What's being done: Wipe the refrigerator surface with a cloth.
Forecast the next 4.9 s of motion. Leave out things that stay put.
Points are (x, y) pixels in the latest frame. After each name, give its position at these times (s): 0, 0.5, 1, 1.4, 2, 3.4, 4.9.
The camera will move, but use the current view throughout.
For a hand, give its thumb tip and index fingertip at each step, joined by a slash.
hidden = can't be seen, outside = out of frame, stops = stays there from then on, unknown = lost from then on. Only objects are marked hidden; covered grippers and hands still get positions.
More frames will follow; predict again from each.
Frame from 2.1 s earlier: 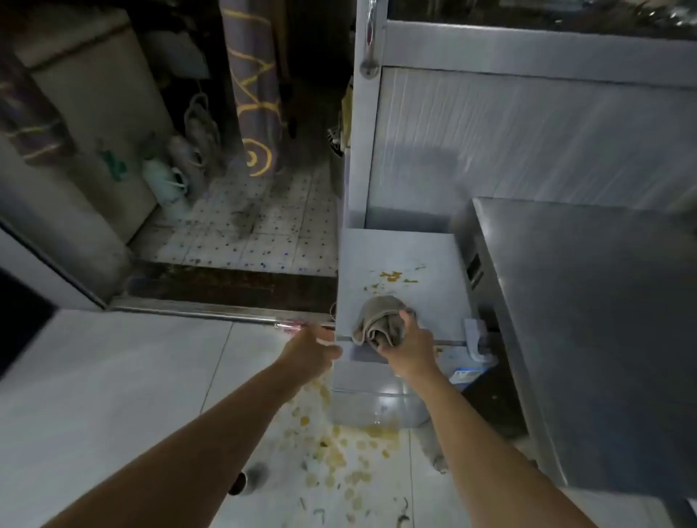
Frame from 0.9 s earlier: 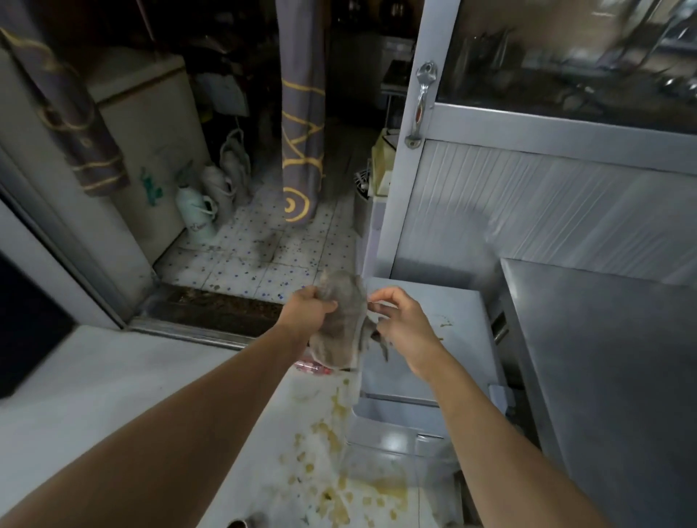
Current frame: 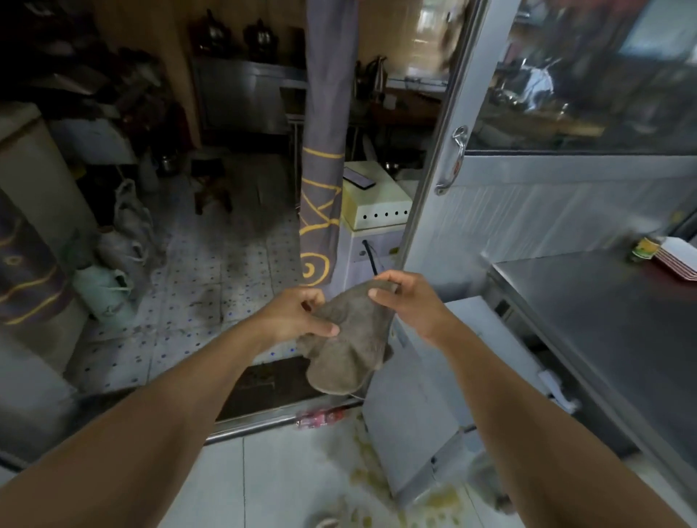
gray-brown cleaning cloth: (351, 340) (391, 283) (431, 300) (435, 325) (432, 313) (407, 310) (504, 349)
left hand: (339, 333)/(322, 320) (384, 248)/(382, 240) (432, 281)/(430, 281) (429, 302)/(429, 306) (407, 302)/(419, 287) (388, 309)/(397, 299) (440, 311)/(446, 306)
right hand: (367, 293)/(367, 295) (433, 264)/(429, 273) (449, 290)/(448, 287) (443, 325)/(446, 328) (431, 319)/(439, 309) (396, 324)/(398, 310) (509, 333)/(517, 339)

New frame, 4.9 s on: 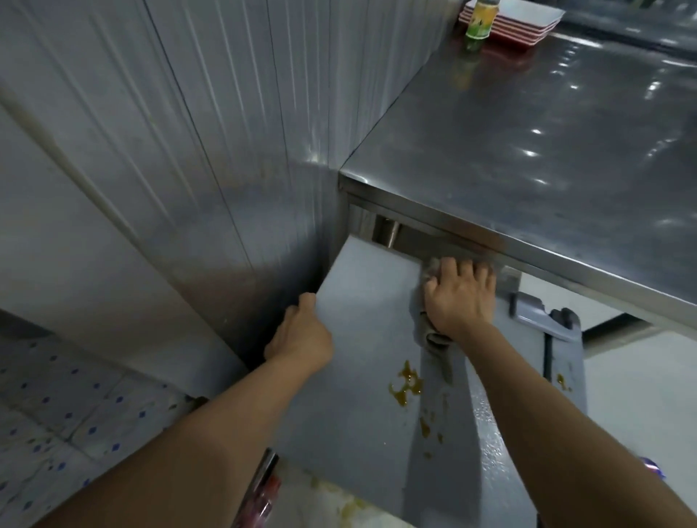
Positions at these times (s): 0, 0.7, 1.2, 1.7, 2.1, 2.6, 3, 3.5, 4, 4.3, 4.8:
gray-brown cleaning cloth: (441, 305) (376, 300) (448, 345) (523, 367) (548, 397) (546, 450) (477, 401) (510, 435) (389, 403) (343, 383) (291, 371)
left hand: (315, 327)/(317, 301) (310, 332)/(308, 289) (308, 349)/(295, 308) (307, 358)/(295, 314) (310, 357)/(295, 313) (307, 357)/(293, 312) (306, 368)/(296, 312) (297, 392)/(283, 336) (271, 420)/(269, 359) (258, 430)/(272, 373) (225, 458)/(244, 414)
right hand: (435, 276)/(444, 271) (370, 301)/(378, 263) (425, 336)/(453, 299) (528, 354)/(563, 332) (556, 382)/(591, 366) (549, 433)/(590, 411) (461, 401)/(496, 363) (513, 426)/(551, 396) (386, 410)/(392, 357) (331, 389)/(349, 337) (276, 367)/(269, 352)

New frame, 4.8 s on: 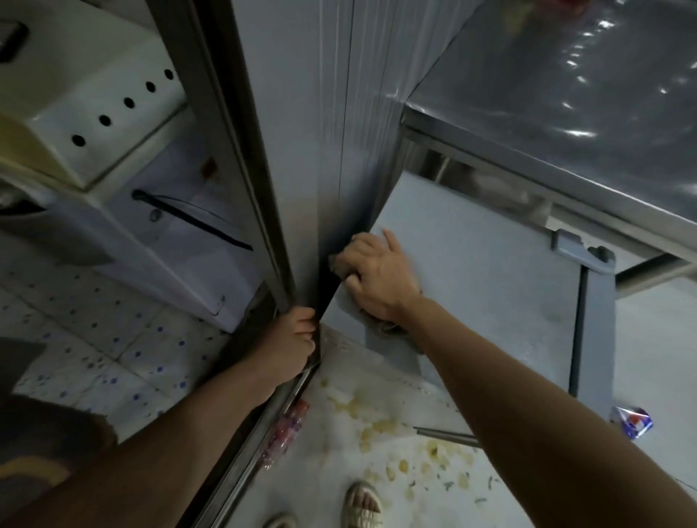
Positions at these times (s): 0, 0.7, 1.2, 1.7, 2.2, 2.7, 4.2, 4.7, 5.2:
gray-brown cleaning cloth: (359, 281) (498, 376) (458, 339) (575, 370) (580, 312) (587, 292) (558, 419) (544, 407) (511, 415)
left hand: (308, 343)/(317, 313) (368, 338)/(371, 291) (374, 338)/(382, 297) (495, 344)/(508, 309) (527, 318)/(546, 287) (522, 319)/(548, 291) (381, 388)/(415, 341) (372, 382)/(406, 343) (342, 350)/(359, 325)
right hand: (348, 275)/(338, 265) (477, 419)/(504, 367) (453, 356)/(465, 317) (575, 364)/(608, 339) (587, 297)/(626, 288) (605, 272)/(614, 267) (539, 445)/(583, 419) (513, 421)/(553, 401) (500, 436)/(541, 409)

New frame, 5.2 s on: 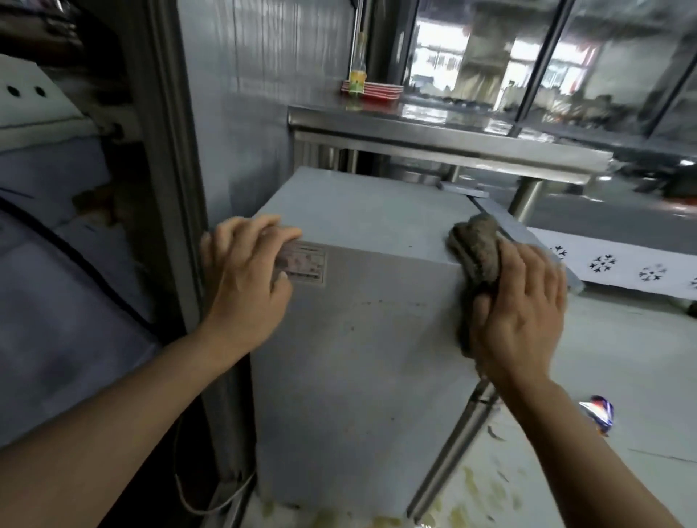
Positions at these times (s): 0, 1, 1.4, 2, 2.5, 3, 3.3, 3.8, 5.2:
gray-brown cleaning cloth: (479, 261) (256, 258) (262, 298) (365, 298) (391, 355) (444, 354) (532, 278) (526, 333) (479, 369)
left hand: (277, 275)/(290, 235) (191, 308)/(185, 264) (218, 328)/(217, 282) (287, 333)/(257, 272) (350, 319)/(383, 256) (381, 305)/(399, 247) (445, 308)/(471, 250) (424, 332)/(461, 277) (369, 388)/(412, 352)
right hand: (482, 286)/(499, 242) (248, 294)/(231, 256) (285, 329)/(264, 298) (384, 325)/(364, 289) (413, 374)/(389, 343) (457, 384)/(451, 350) (539, 307)/(552, 263) (535, 350)/(562, 323) (474, 383)/(492, 356)

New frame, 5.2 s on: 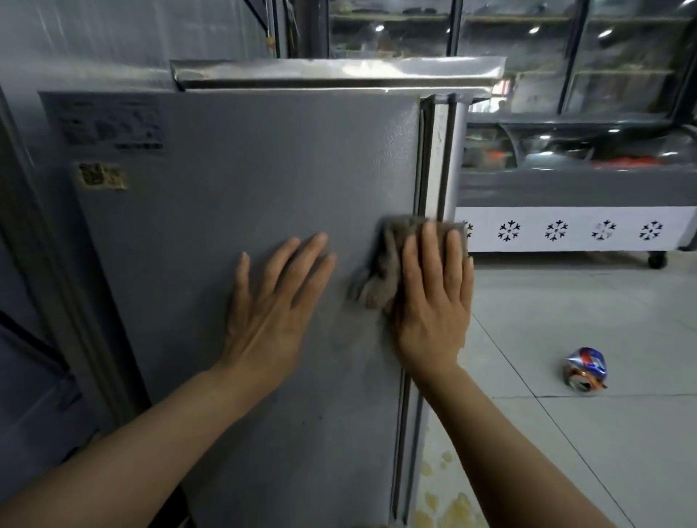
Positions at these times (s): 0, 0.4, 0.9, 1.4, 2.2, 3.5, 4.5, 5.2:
gray-brown cleaning cloth: (405, 261) (366, 258) (301, 290) (259, 357) (145, 271) (270, 401) (369, 332) (338, 407)
left hand: (283, 319)/(320, 254) (251, 322)/(280, 258) (197, 344)/(203, 273) (157, 351)/(148, 275) (155, 394)/(114, 335) (189, 414)/(142, 358) (205, 404)/(141, 360) (200, 409)/(138, 359)
right hand: (405, 283)/(414, 237) (346, 259)/(365, 202) (304, 294)/(276, 246) (259, 359)/(222, 327) (120, 275)/(97, 227) (279, 396)/(232, 381) (354, 342)/(375, 292) (333, 416)/(324, 378)

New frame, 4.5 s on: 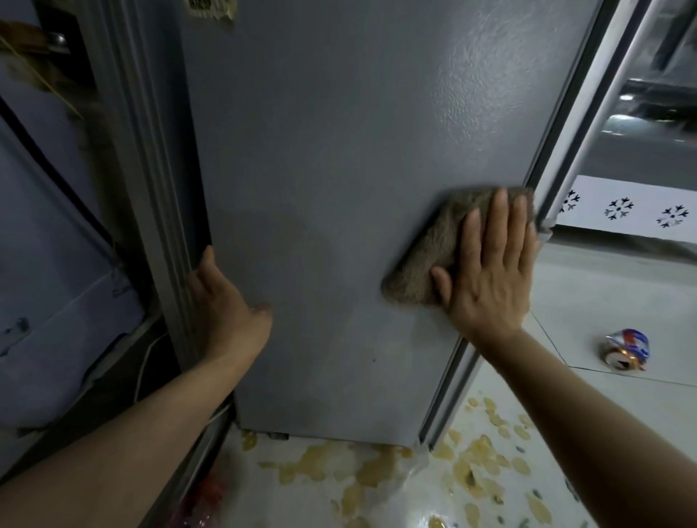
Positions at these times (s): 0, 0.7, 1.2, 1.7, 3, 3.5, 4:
gray-brown cleaning cloth: (457, 248) (399, 325) (368, 281) (309, 271) (273, 369) (324, 384) (354, 363)
left hand: (269, 297)/(211, 241) (264, 302)/(209, 240) (251, 321)/(221, 272) (246, 333)/(220, 271) (217, 364)/(207, 318) (247, 357)/(228, 309) (253, 355)/(227, 312)
right hand: (435, 258)/(476, 203) (390, 334)/(391, 293) (356, 287)/(343, 247) (305, 274)/(279, 236) (271, 376)/(230, 359) (331, 398)/(300, 375) (373, 371)/(356, 340)

